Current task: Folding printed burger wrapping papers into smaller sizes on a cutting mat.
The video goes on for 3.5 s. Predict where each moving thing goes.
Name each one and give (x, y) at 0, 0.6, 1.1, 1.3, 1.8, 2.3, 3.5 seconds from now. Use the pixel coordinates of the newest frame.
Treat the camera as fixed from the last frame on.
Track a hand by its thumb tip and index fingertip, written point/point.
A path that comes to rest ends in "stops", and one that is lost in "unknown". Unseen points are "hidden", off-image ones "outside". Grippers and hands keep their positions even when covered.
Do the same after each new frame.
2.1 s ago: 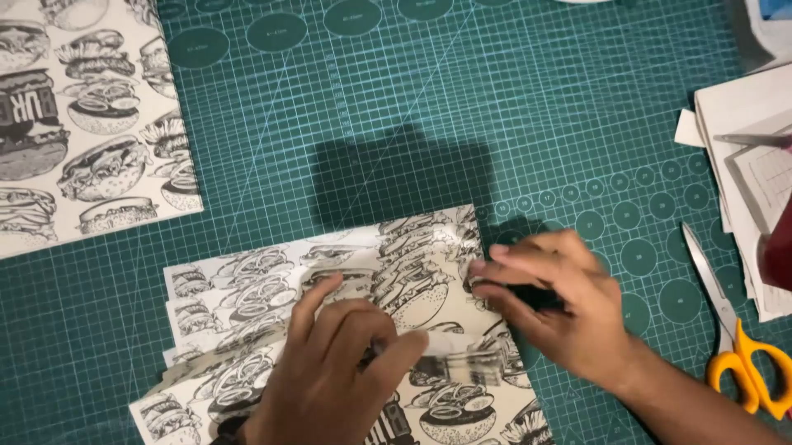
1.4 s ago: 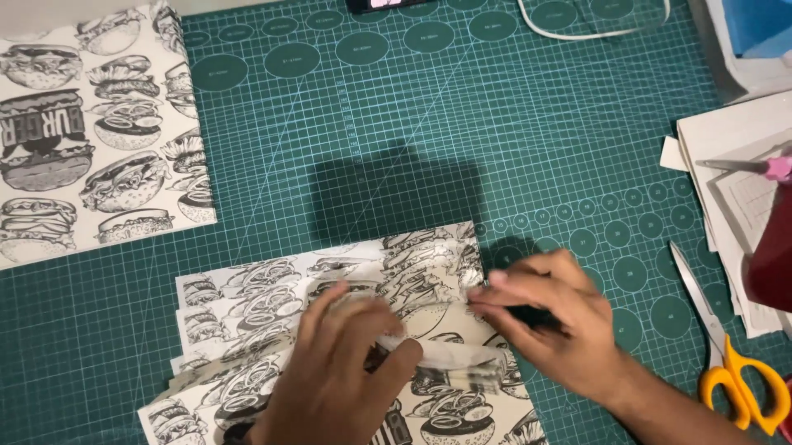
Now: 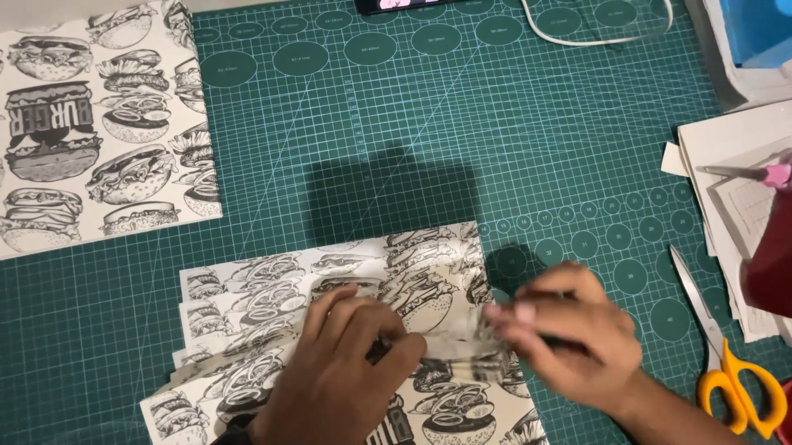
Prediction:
stack of burger-print wrapping papers: (377, 405) (380, 411) (376, 411) (376, 410) (377, 409) (384, 426) hidden
left hand: (414, 351)/(415, 349) (425, 351)/(421, 349) (435, 368)/(420, 348) (424, 354)/(420, 339) (414, 352)/(416, 345) (406, 348)/(412, 346) unknown
right hand: (506, 332)/(519, 309) (501, 313)/(513, 285) (500, 312)/(513, 282) (480, 314)/(491, 287) (480, 311)/(489, 285) (477, 406)/(524, 343) unknown

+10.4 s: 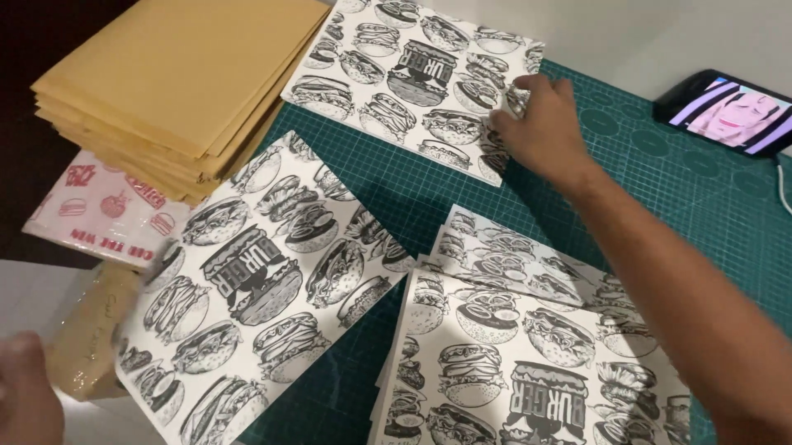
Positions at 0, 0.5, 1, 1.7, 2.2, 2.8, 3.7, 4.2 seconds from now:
stack of burger-print wrapping papers: (421, 74) (423, 73) (429, 74) (493, 53) (580, 68) (585, 76) (536, 130) (531, 130)
right hand: (495, 113)/(521, 82) (523, 114)/(540, 99) (531, 112)/(540, 96) (594, 63)/(590, 56) (700, 109)/(738, 70) (669, 127)/(701, 97) (621, 146)/(631, 134) outside

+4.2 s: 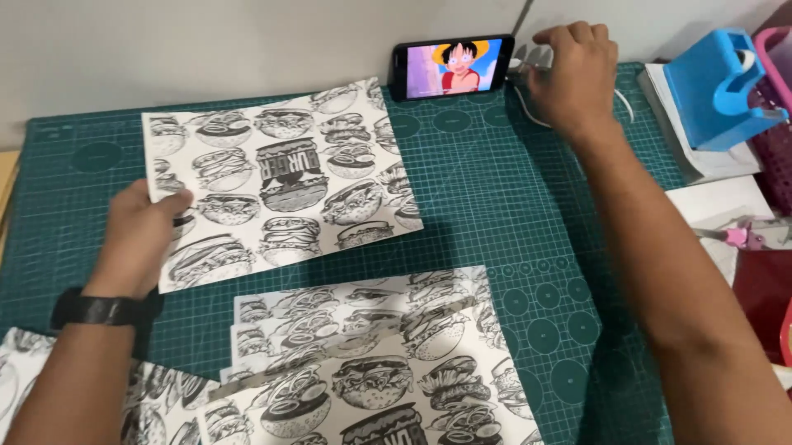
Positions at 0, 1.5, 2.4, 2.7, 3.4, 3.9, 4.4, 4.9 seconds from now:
stack of burger-print wrapping papers: (290, 177) (286, 177) (290, 177) (297, 175) (319, 165) (320, 163) stops
stack of burger-print wrapping papers: (130, 402) (130, 402) (130, 402) (130, 402) (130, 402) (130, 402) (130, 402) outside
left hand: (189, 192)/(186, 186) (191, 191)/(178, 193) (194, 192)/(181, 193) (203, 186)/(199, 174) (228, 168)/(223, 163) (213, 163)/(185, 151) (108, 193)/(98, 172) outside
right hand: (530, 66)/(539, 33) (556, 69)/(558, 62) (485, 102)/(481, 104) (486, 108)/(482, 103) (486, 114)/(482, 108) (487, 113)/(483, 110) (490, 110)/(485, 109) (492, 98)/(490, 97)

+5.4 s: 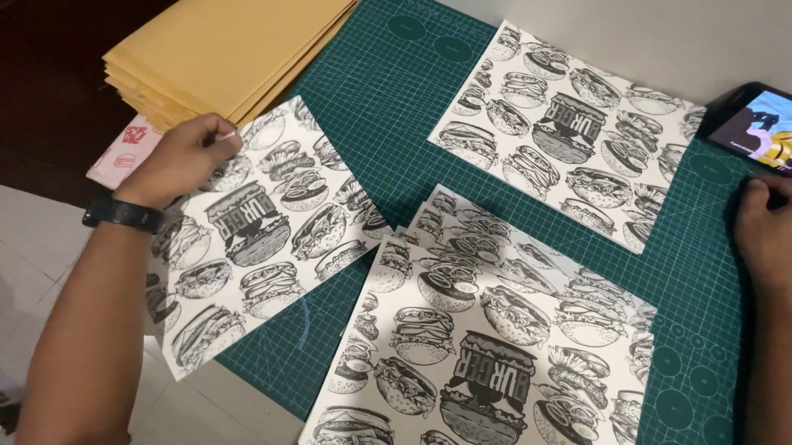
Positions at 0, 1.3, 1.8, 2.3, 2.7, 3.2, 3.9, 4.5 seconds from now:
stack of burger-print wrapping papers: (250, 226) hidden hidden (331, 173) stops
right hand: (760, 178)/(755, 177) (758, 184)/(749, 179) (756, 181)/(752, 176) outside (714, 364)/(720, 324) (655, 366)/(711, 339) (640, 373)/(690, 348) (644, 375)/(692, 357)

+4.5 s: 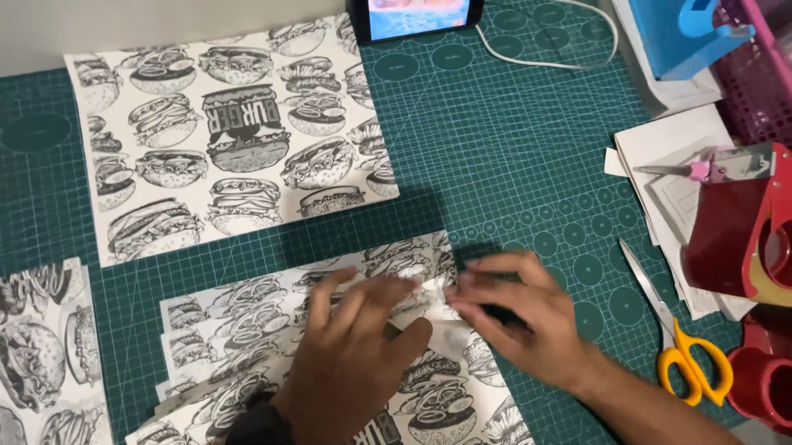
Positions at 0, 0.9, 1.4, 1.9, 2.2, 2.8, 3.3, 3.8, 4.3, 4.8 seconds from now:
right hand: (456, 318)/(467, 284) (457, 302)/(460, 274) (460, 306)/(468, 273) (465, 313)/(464, 297) (451, 311)/(457, 291) (453, 308)/(457, 286) (453, 307)/(457, 282) (449, 306)/(455, 281) (451, 301)/(451, 278) (453, 303)/(456, 273)

